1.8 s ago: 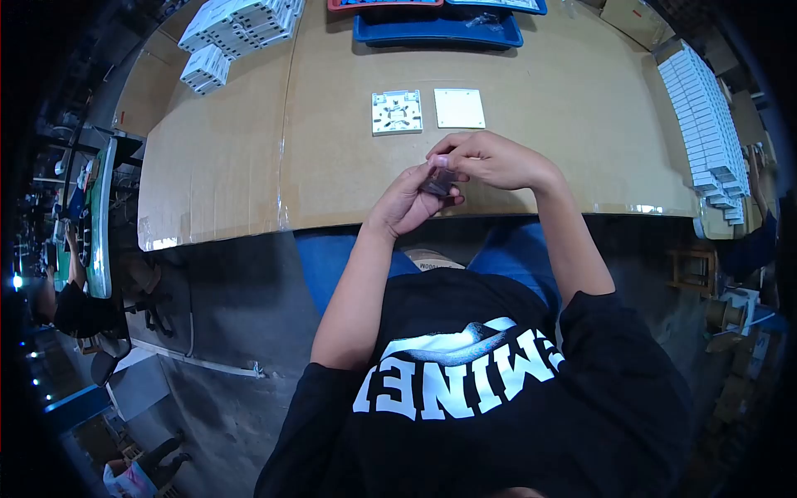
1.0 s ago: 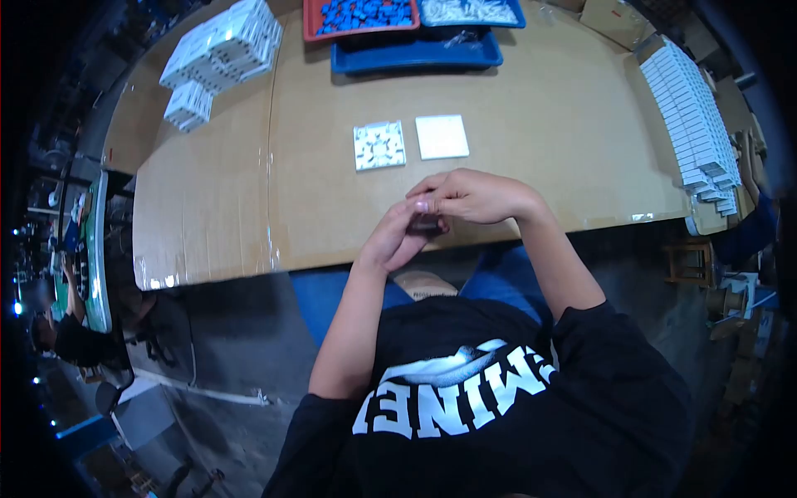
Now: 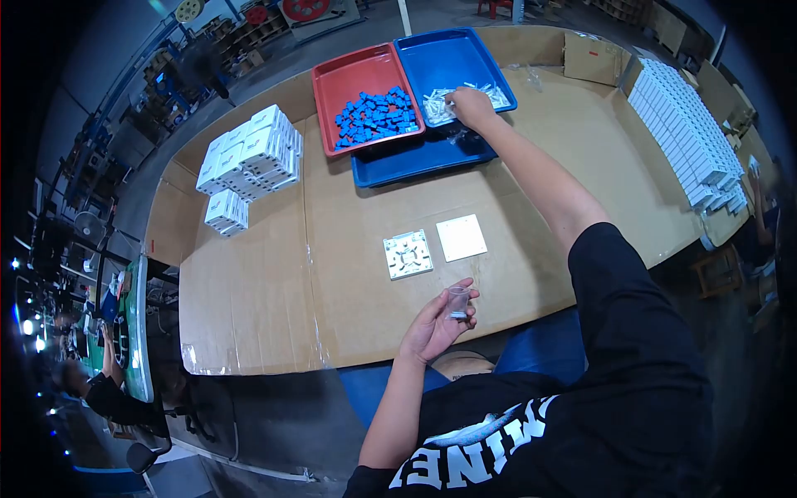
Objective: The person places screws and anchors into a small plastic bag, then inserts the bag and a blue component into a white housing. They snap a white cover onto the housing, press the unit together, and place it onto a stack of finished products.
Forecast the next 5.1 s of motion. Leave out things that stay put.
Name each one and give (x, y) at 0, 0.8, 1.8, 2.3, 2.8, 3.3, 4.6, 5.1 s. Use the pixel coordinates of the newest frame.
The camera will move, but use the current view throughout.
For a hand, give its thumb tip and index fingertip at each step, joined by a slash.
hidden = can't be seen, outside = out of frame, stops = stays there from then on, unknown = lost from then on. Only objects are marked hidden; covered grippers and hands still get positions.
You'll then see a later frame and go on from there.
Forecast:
white wall anchor: hidden (474, 128) (454, 318) hidden hidden hidden hidden hidden
thin silvery screw: hidden hidden hidden hidden hidden hidden (515, 180) (479, 285)
left hand: (442, 291)/(468, 281) (439, 290)/(467, 282) (442, 295)/(465, 294) (441, 295)/(463, 291) (439, 294)/(461, 288) (437, 289)/(466, 283) (450, 308)/(471, 293) (434, 302)/(462, 294)
right hand: (455, 103)/(447, 103) (481, 128)/(479, 124) (463, 297)/(457, 299) (449, 293)/(447, 296) (451, 296)/(448, 298) (474, 99)/(474, 97) (523, 193)/(506, 192) (499, 279)/(498, 278)

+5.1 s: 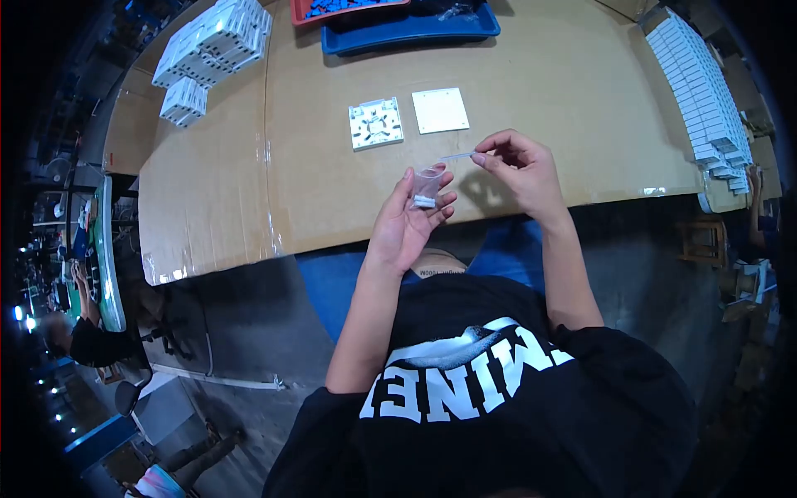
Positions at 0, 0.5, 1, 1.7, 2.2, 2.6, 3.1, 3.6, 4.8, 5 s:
small clear plastic bag: (427, 188) (432, 203) (442, 192) (443, 194) (441, 199) (448, 205) (444, 201) (446, 205) stops
left hand: (402, 172)/(437, 167) (421, 180)/(447, 188) (435, 185)/(452, 188) (430, 185)/(427, 177) (424, 189)/(422, 185) (427, 193)/(423, 192) (427, 196)/(421, 189) (436, 198)/(430, 189) stops
right hand: (484, 151)/(482, 150) (445, 191)/(442, 185) (457, 192)/(456, 186) (455, 178)/(452, 150) (456, 183)/(450, 173) (461, 184)/(457, 176) (459, 185)/(455, 177) (452, 193)/(447, 184) stops

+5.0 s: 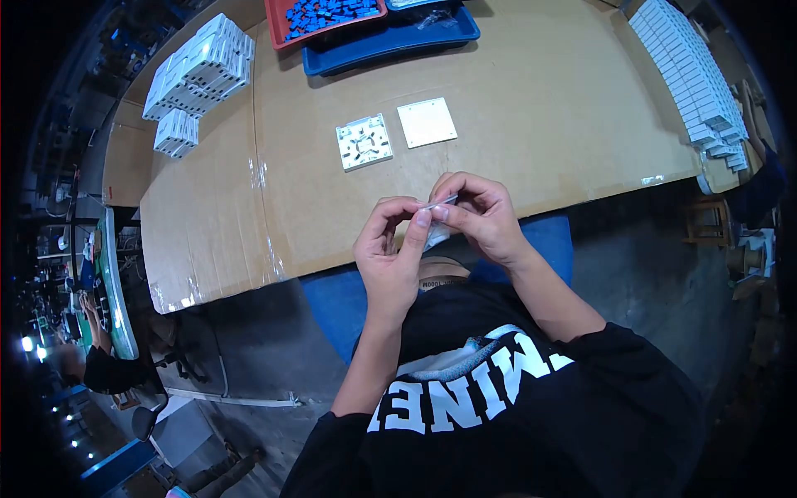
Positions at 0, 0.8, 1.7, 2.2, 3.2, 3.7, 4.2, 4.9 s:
small clear plastic bag: (437, 227) (437, 222) (427, 203) (431, 196) (430, 192) (423, 197) stops
left hand: (427, 217)/(421, 210) (426, 214)/(417, 208) (391, 196)/(414, 196) (409, 204)/(402, 187) (420, 202)/(415, 194) (414, 204)/(403, 196) (412, 203)/(406, 191) (408, 204)/(402, 197)
right hand: (438, 215)/(435, 206) (437, 212)/(439, 205) (444, 198)/(435, 191) (442, 195)/(431, 165) (440, 192)/(432, 180) (436, 197)/(429, 188) (438, 191)/(427, 187) (431, 199)/(424, 182)

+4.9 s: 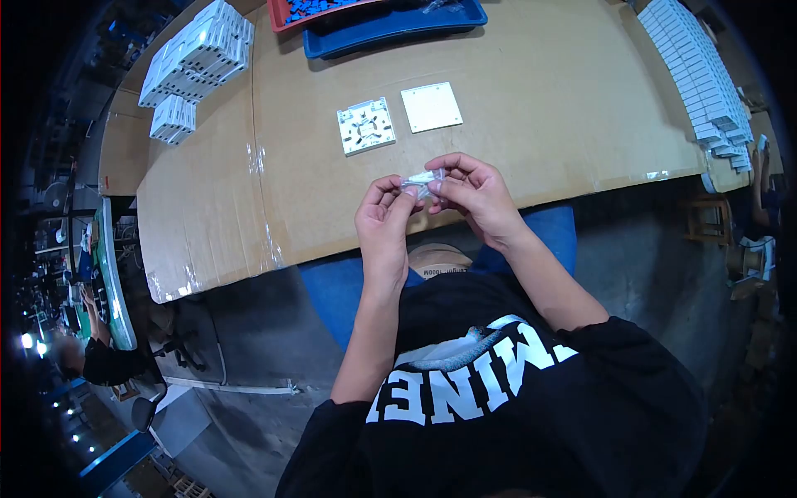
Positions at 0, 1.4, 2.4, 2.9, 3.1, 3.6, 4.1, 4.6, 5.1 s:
small clear plastic bag: (422, 184) (370, 129) (367, 124) (370, 131) stops
blue plastic component: hidden hidden hidden hidden hidden hidden outside outside (371, 104)
left hand: (412, 190)/(406, 182) (355, 138)/(350, 127) (354, 155)/(347, 135) (357, 151)/(326, 107) (359, 153)/(331, 109) (358, 154)/(332, 112) (359, 154)/(334, 114) (361, 155)/(336, 112) (366, 161)/(334, 114)
right hand: (436, 185)/(429, 167) (391, 124)/(378, 121) (384, 125)/(379, 122) outside outside outside outside outside (378, 114)/(377, 99)

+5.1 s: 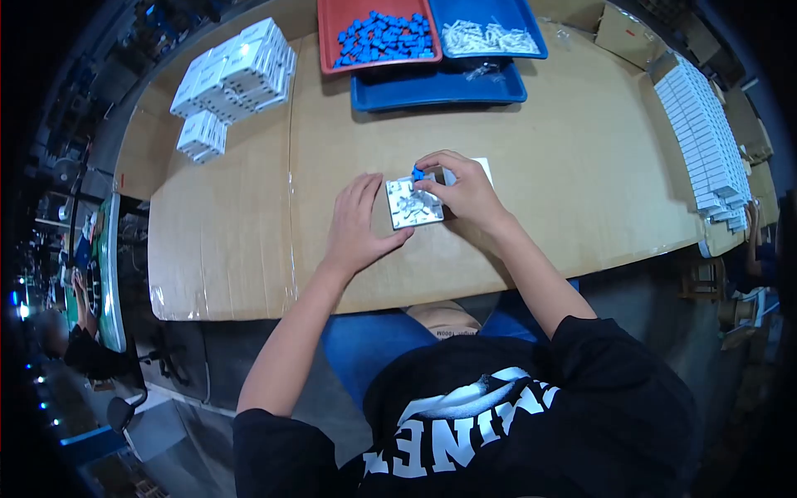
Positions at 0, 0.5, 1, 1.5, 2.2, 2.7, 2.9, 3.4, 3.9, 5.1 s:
small clear plastic bag: (412, 203) (412, 203) (412, 203) (412, 203) (410, 233) (408, 257) (417, 260) (450, 276) (455, 275) (460, 269)
white square housing: (413, 200) (413, 200) (413, 200) (408, 198) (400, 218) (409, 263) (421, 265) (454, 280) (458, 280) (462, 271)
white square cover: (477, 173) (477, 173) (477, 173) (464, 183) (486, 213) (485, 216) (573, 173) (491, 252) (471, 264) (465, 255)
blue plastic component: (418, 176) (393, 189) (391, 192) (412, 179) (428, 217) (436, 283) (450, 281) (481, 301) (484, 297) (487, 292)
left hand: (405, 229)/(381, 178) (407, 228)/(383, 181) (402, 229)/(382, 182) (397, 227)/(375, 177) (389, 231)/(373, 192) (369, 259)/(415, 233) (389, 260)/(436, 239) (429, 264)/(476, 260) (429, 264)/(472, 256) (442, 250)/(477, 246)
right hand: (423, 186)/(423, 170) (398, 195)/(396, 183) (397, 205)/(396, 189) (461, 198)/(455, 164) (501, 194)/(496, 196) (479, 237)/(483, 196) (615, 178)/(562, 147) (513, 248)/(471, 224) (482, 273)/(455, 250) (463, 259)/(452, 259)

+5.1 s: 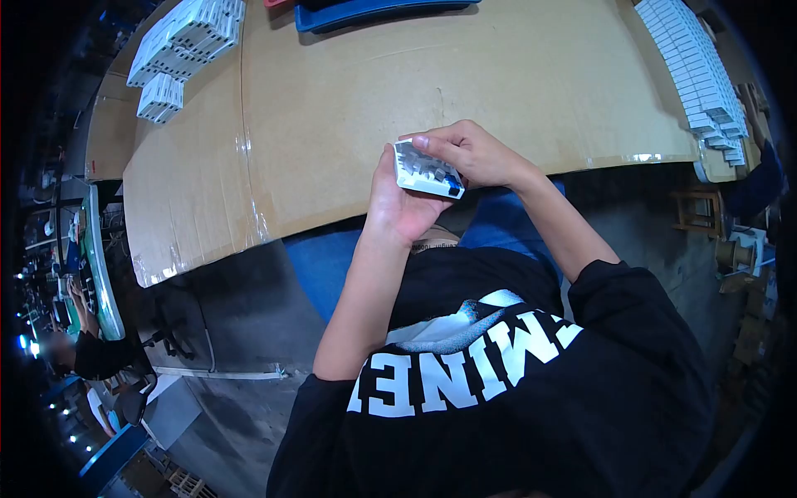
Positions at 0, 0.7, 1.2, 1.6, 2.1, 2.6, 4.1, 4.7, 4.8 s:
small clear plastic bag: (426, 171) (424, 169) hidden hidden hidden hidden (429, 189) stops
white square housing: (427, 171) (426, 171) (425, 179) (420, 194) (426, 201) (423, 195) (429, 186) stops
white square cover: (417, 141) (412, 138) (415, 157) (424, 190) (431, 198) (420, 192) (446, 164) (437, 148) (433, 152)
blue plastic component: (453, 186) (450, 187) (452, 190) hidden hidden hidden hidden (458, 203) (460, 204)
left hand: (395, 143)/(434, 136) (398, 140)/(435, 138) (391, 144)/(434, 141) (383, 160)/(425, 151) (387, 163)/(433, 157) (426, 174)/(429, 145) (391, 162)/(435, 153) (390, 163)/(443, 159) (387, 164)/(442, 160)
right hand: (413, 143)/(407, 151) (411, 142)/(415, 162) (416, 163)/(406, 157) (426, 230)/(403, 162) (434, 245)/(408, 172) (446, 192)/(425, 146) (436, 207)/(424, 150) (454, 150)/(420, 137) (448, 157)/(417, 140)

